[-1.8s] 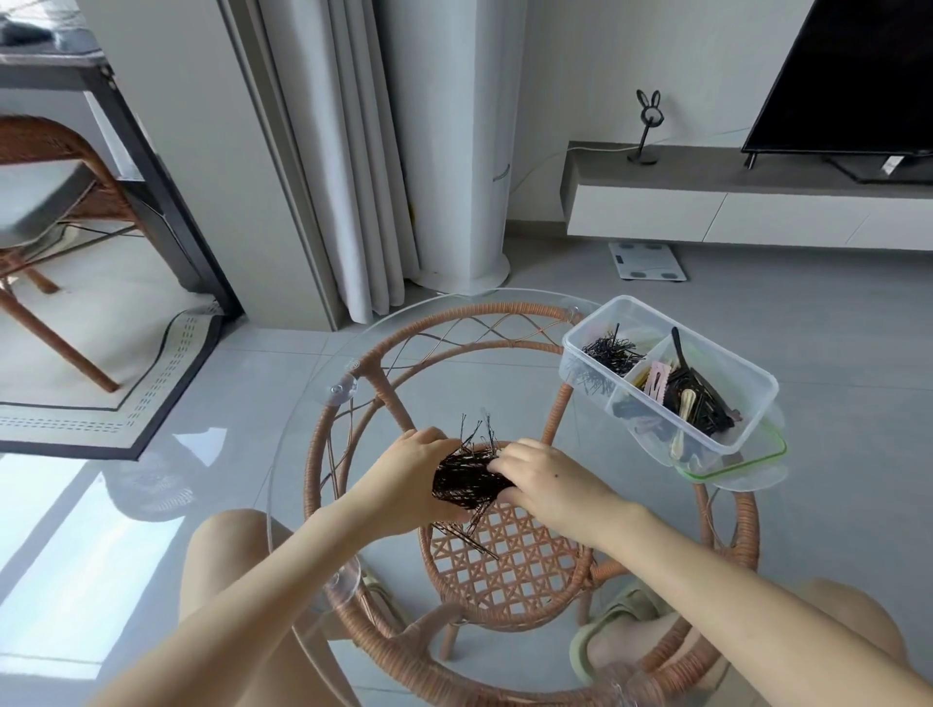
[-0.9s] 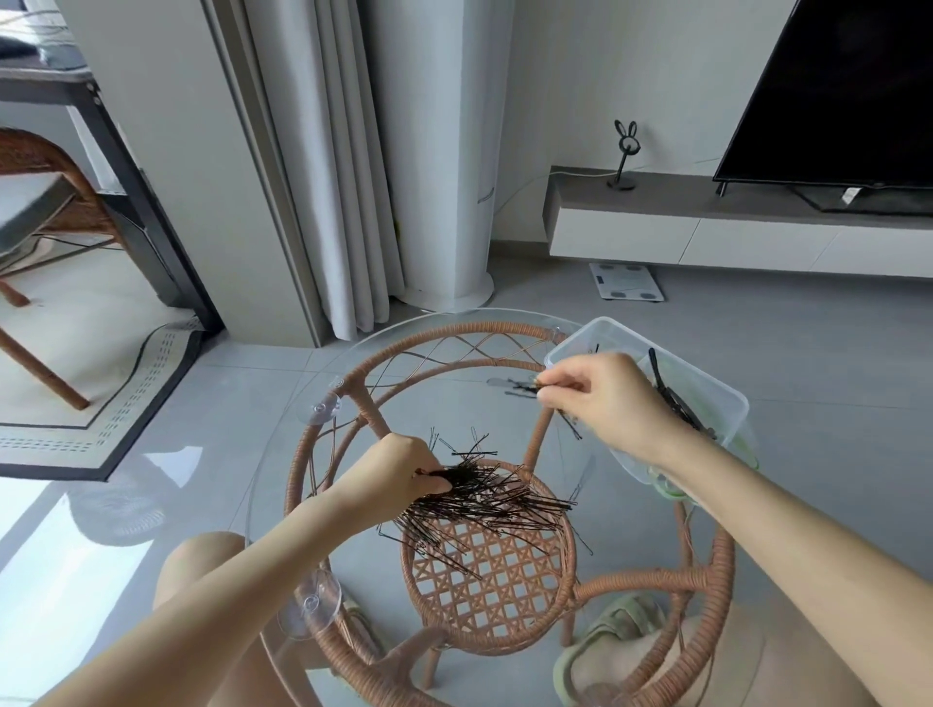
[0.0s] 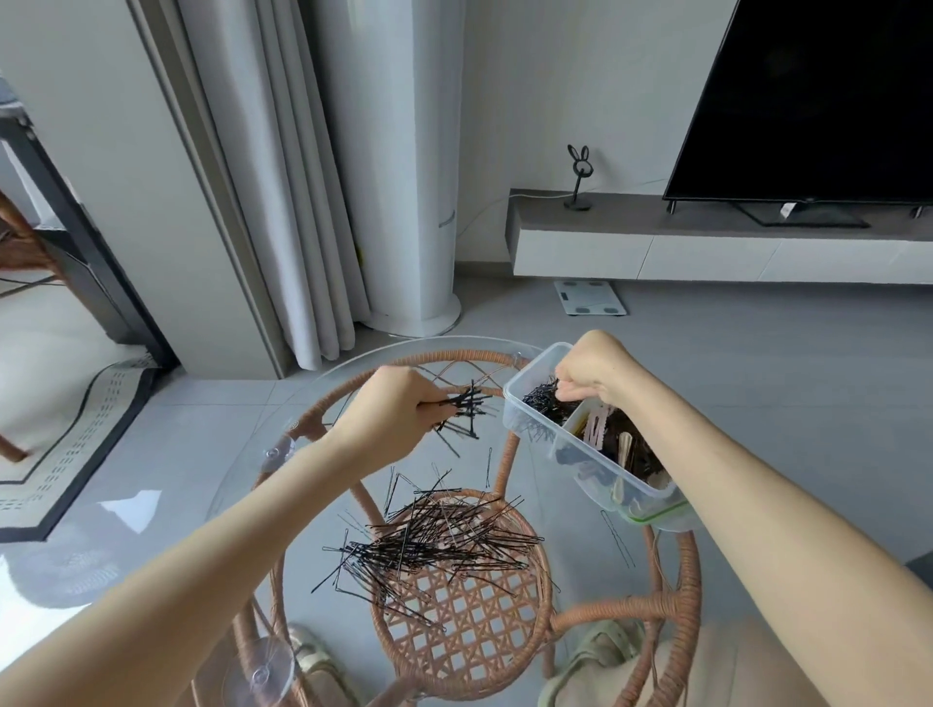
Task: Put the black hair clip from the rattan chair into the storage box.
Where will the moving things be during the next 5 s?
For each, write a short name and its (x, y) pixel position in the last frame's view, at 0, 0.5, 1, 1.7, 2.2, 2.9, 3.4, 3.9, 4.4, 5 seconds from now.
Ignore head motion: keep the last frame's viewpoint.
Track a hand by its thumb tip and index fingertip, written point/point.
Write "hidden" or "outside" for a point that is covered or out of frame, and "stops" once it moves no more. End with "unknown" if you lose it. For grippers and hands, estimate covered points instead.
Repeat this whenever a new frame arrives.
bunch of black hairpins: (430, 542) (430, 542) (430, 542) (439, 540) (444, 568) (441, 572) (437, 569) (436, 558) (433, 549) (451, 560)
left hand: (448, 398)/(429, 419) (543, 376)/(540, 384) (526, 380)/(530, 375) (403, 506)/(386, 470) (429, 474)/(448, 472) (420, 489)/(433, 476) (438, 632)/(435, 485) (431, 565)/(424, 534) (402, 522)/(403, 514) (395, 475)/(391, 484)
right hand: (563, 373)/(562, 369) (647, 390)/(630, 385) (619, 560)/(618, 554) (493, 465)/(504, 443) (449, 505)/(428, 483) (463, 510)/(448, 495) (432, 627)/(444, 490) (447, 555)/(436, 516) (463, 527)/(453, 510) (556, 382)/(565, 370)

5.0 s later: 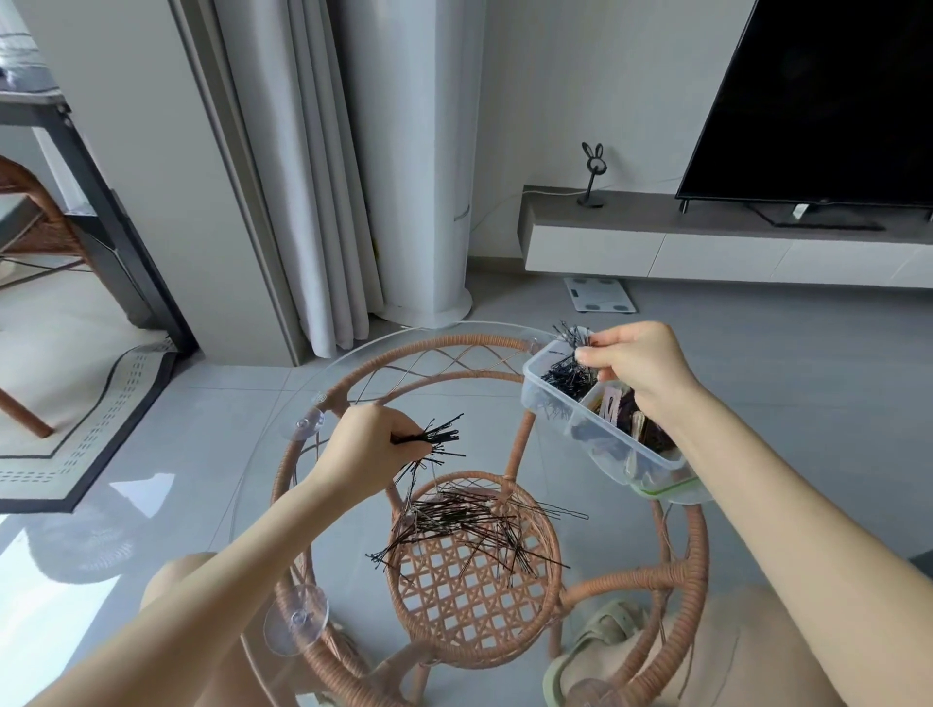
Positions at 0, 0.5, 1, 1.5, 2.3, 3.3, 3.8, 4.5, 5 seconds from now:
bunch of black hairpins: (459, 522) (459, 522) (459, 522) (459, 522) (483, 509) (443, 500) (460, 499) stops
left hand: (423, 440)/(418, 449) (463, 363)/(451, 382) (557, 352)/(569, 359) (564, 344)/(566, 341) (452, 465)/(444, 445) (443, 514)/(442, 472) (444, 500)/(444, 484) (442, 483)/(444, 484) (434, 435)/(425, 452)
right hand: (575, 359)/(584, 348) (575, 341)/(586, 345) (659, 340)/(654, 348) (629, 380)/(618, 393) (489, 522)/(491, 508) (454, 503)/(451, 482) (479, 486)/(485, 492) (594, 368)/(606, 386) (562, 356)/(585, 349)

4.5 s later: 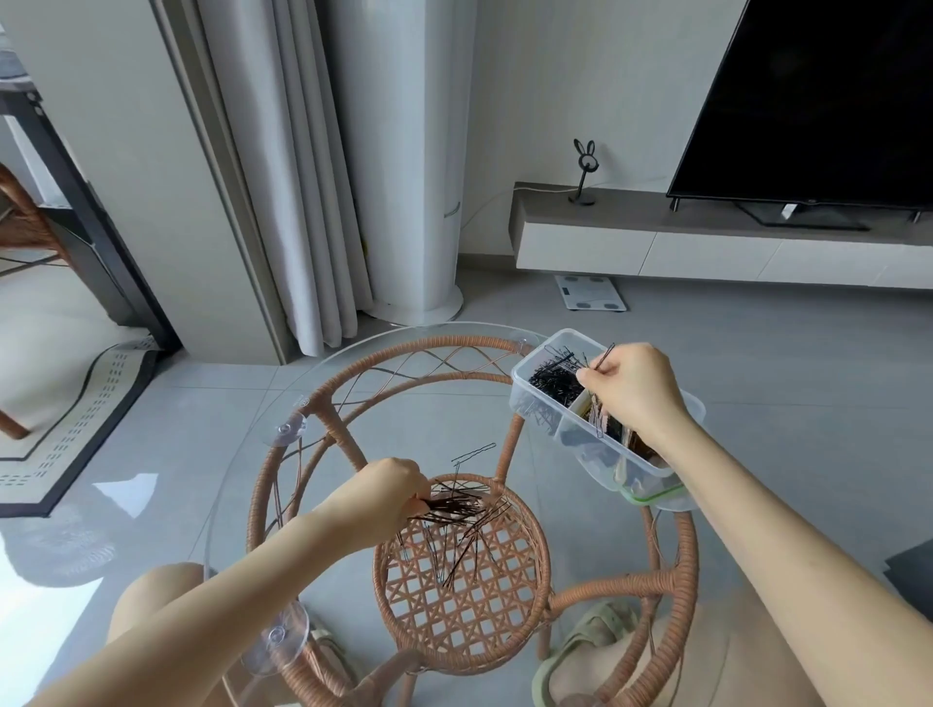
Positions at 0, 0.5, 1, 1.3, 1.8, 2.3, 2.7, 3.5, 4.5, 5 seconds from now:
bunch of black hairpins: (452, 507) (451, 505) (451, 505) (451, 505) (451, 505) (449, 564) (447, 548) (441, 519) (457, 505) (546, 398)
left hand: (429, 491)/(430, 491) (420, 442)/(411, 458) (541, 355)/(531, 366) (572, 370)/(552, 370) (402, 413)/(402, 414) (431, 459)/(429, 440) (427, 473)/(436, 459) (429, 559)/(430, 504) (410, 550)/(416, 551) (414, 514)/(397, 537)
right hand: (584, 373)/(596, 391) (551, 360)/(576, 352) (611, 323)/(609, 338) (623, 344)/(621, 357) (514, 458)/(508, 438) (447, 499)/(428, 471) (490, 556)/(497, 508) (454, 524)/(452, 505) (489, 513)/(497, 517) (538, 411)/(539, 419)

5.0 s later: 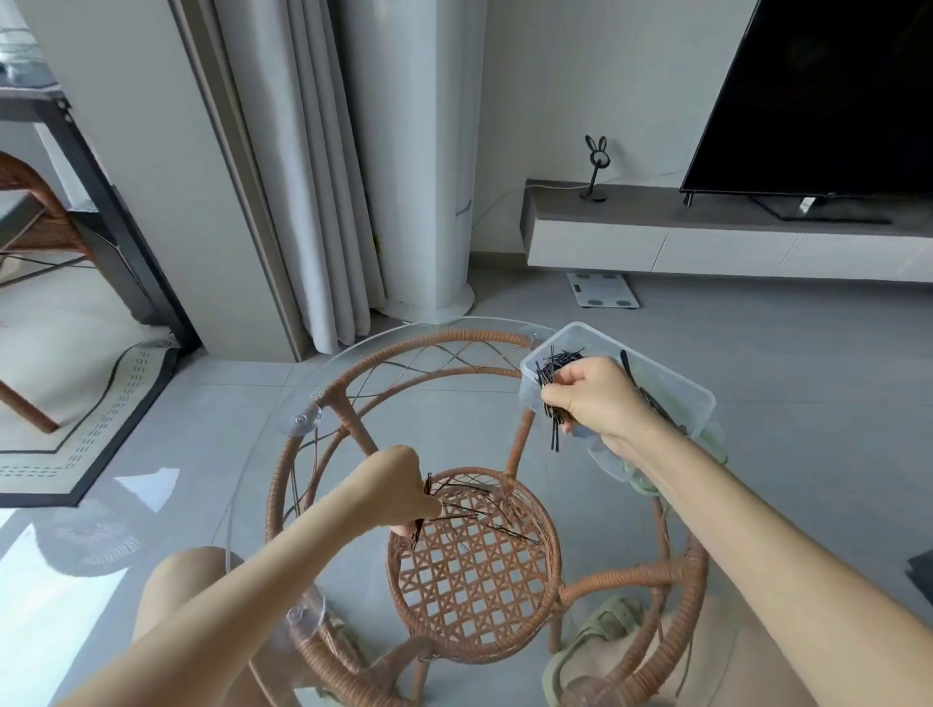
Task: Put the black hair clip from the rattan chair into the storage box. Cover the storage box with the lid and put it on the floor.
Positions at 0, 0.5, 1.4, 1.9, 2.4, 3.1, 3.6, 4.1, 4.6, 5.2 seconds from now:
bunch of black hairpins: (555, 388) (563, 371) stops
clear plastic storage box: (620, 401) (620, 401) (620, 401) (620, 401) (620, 401) (620, 401) (620, 399) (614, 401) (514, 456) (501, 464)
green-rimmed lid with flower print: (659, 445) (659, 445) (659, 445) (659, 445) (659, 445) (659, 445) (659, 445) (659, 445) (659, 445) (637, 418)
left hand: (426, 499)/(409, 521) (469, 404)/(456, 422) (498, 418)/(476, 410) (466, 524)/(466, 478) (460, 494)/(472, 482) (534, 331)/(527, 346) (542, 349)/(527, 365) (460, 491)/(465, 497) (463, 408)/(457, 423) (445, 471)/(437, 460)
right hand: (547, 400)/(548, 409) (558, 341)/(582, 342) (505, 509)/(508, 454) (500, 494)/(497, 482) (545, 496)/(539, 502) (586, 352)/(589, 356) (677, 389)/(699, 404) (688, 441)/(707, 390) (599, 471)/(619, 400) (672, 442)/(683, 469)

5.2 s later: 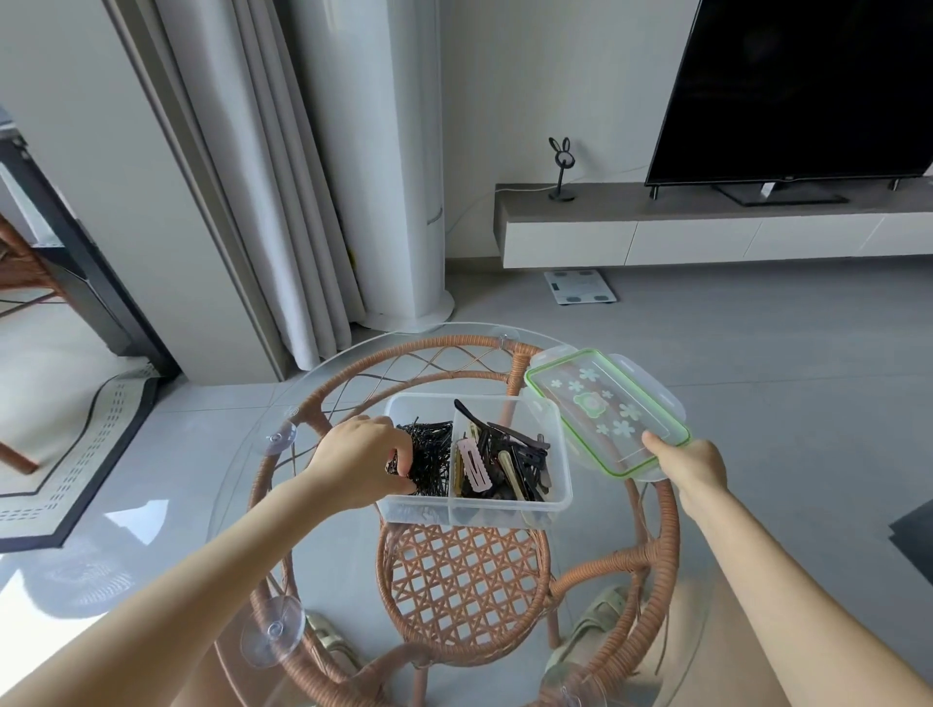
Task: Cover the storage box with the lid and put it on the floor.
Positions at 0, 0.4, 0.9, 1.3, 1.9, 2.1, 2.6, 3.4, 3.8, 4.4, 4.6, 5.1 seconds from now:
clear plastic storage box: (474, 461) (474, 461) (474, 461) (474, 461) (474, 461) (474, 461) (466, 470) (465, 454) (464, 455) (465, 454) (465, 454) (436, 467)
green-rimmed lid with flower print: (605, 411) (597, 372) (461, 400) (475, 435) (469, 444) (468, 445) (465, 445) (461, 429) (459, 431) (460, 431) (460, 433) (432, 451)
left hand: (418, 479)/(409, 468) (417, 455)/(409, 445) (375, 384)/(370, 400) (395, 445)/(379, 426) (381, 455)/(374, 469) (380, 459)/(376, 471) (369, 452)/(355, 453) (381, 425)/(352, 465) (375, 423)/(347, 464) (373, 423)/(363, 476) (376, 429)/(372, 484) (390, 386)/(351, 410)
right hand: (641, 432)/(653, 456) (651, 386)/(659, 384) (545, 417)/(547, 421) (591, 465)/(532, 444) (584, 475)/(531, 453) (589, 476)/(527, 454) (550, 441)/(584, 459) (539, 433)/(574, 466) (537, 436)/(569, 469) (536, 437)/(571, 450) (537, 437)/(566, 453) (492, 434)/(529, 461)

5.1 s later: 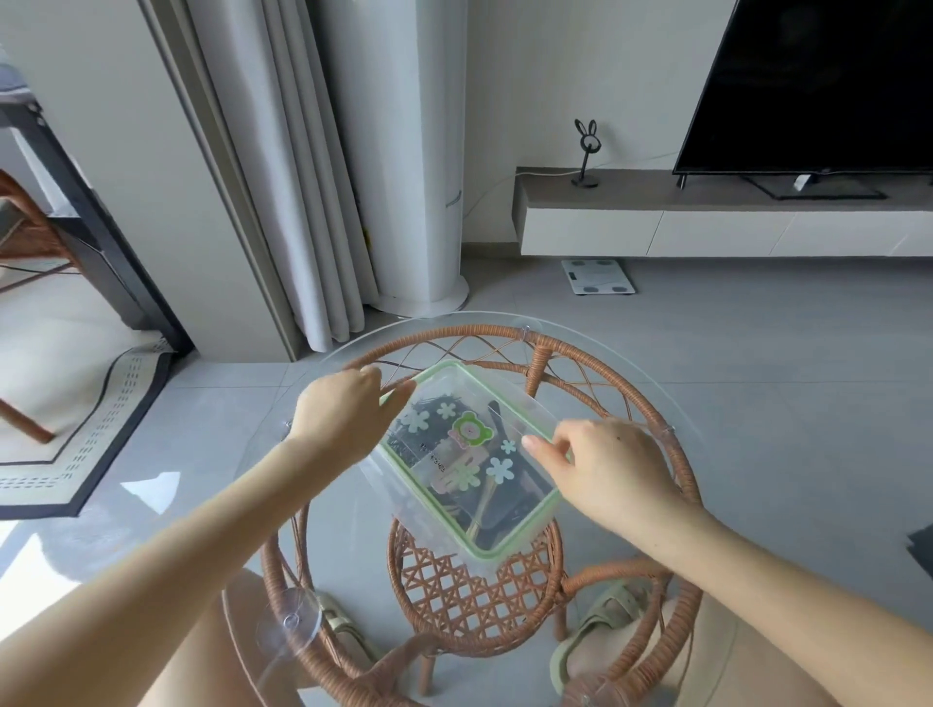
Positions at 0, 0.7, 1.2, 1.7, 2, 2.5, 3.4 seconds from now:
clear plastic storage box: (461, 466) (467, 473) (413, 471) (89, 525) (94, 565) (343, 575) (465, 537)
green-rimmed lid with flower print: (462, 455) (467, 462) (412, 458) (85, 510) (104, 547) (346, 566) (464, 532)
left hand: (413, 379)/(371, 401) (403, 459)/(398, 504) (359, 450)/(364, 477) (23, 589)/outside (35, 567)/(1, 561) (281, 574)/(284, 569) (407, 563)/(418, 531)
right hand: (521, 435)/(556, 464) (511, 412)/(551, 455) (430, 483)/(442, 512) (302, 453)/(336, 446) (455, 438)/(480, 404) (471, 437)/(480, 410) (476, 434)/(491, 400)

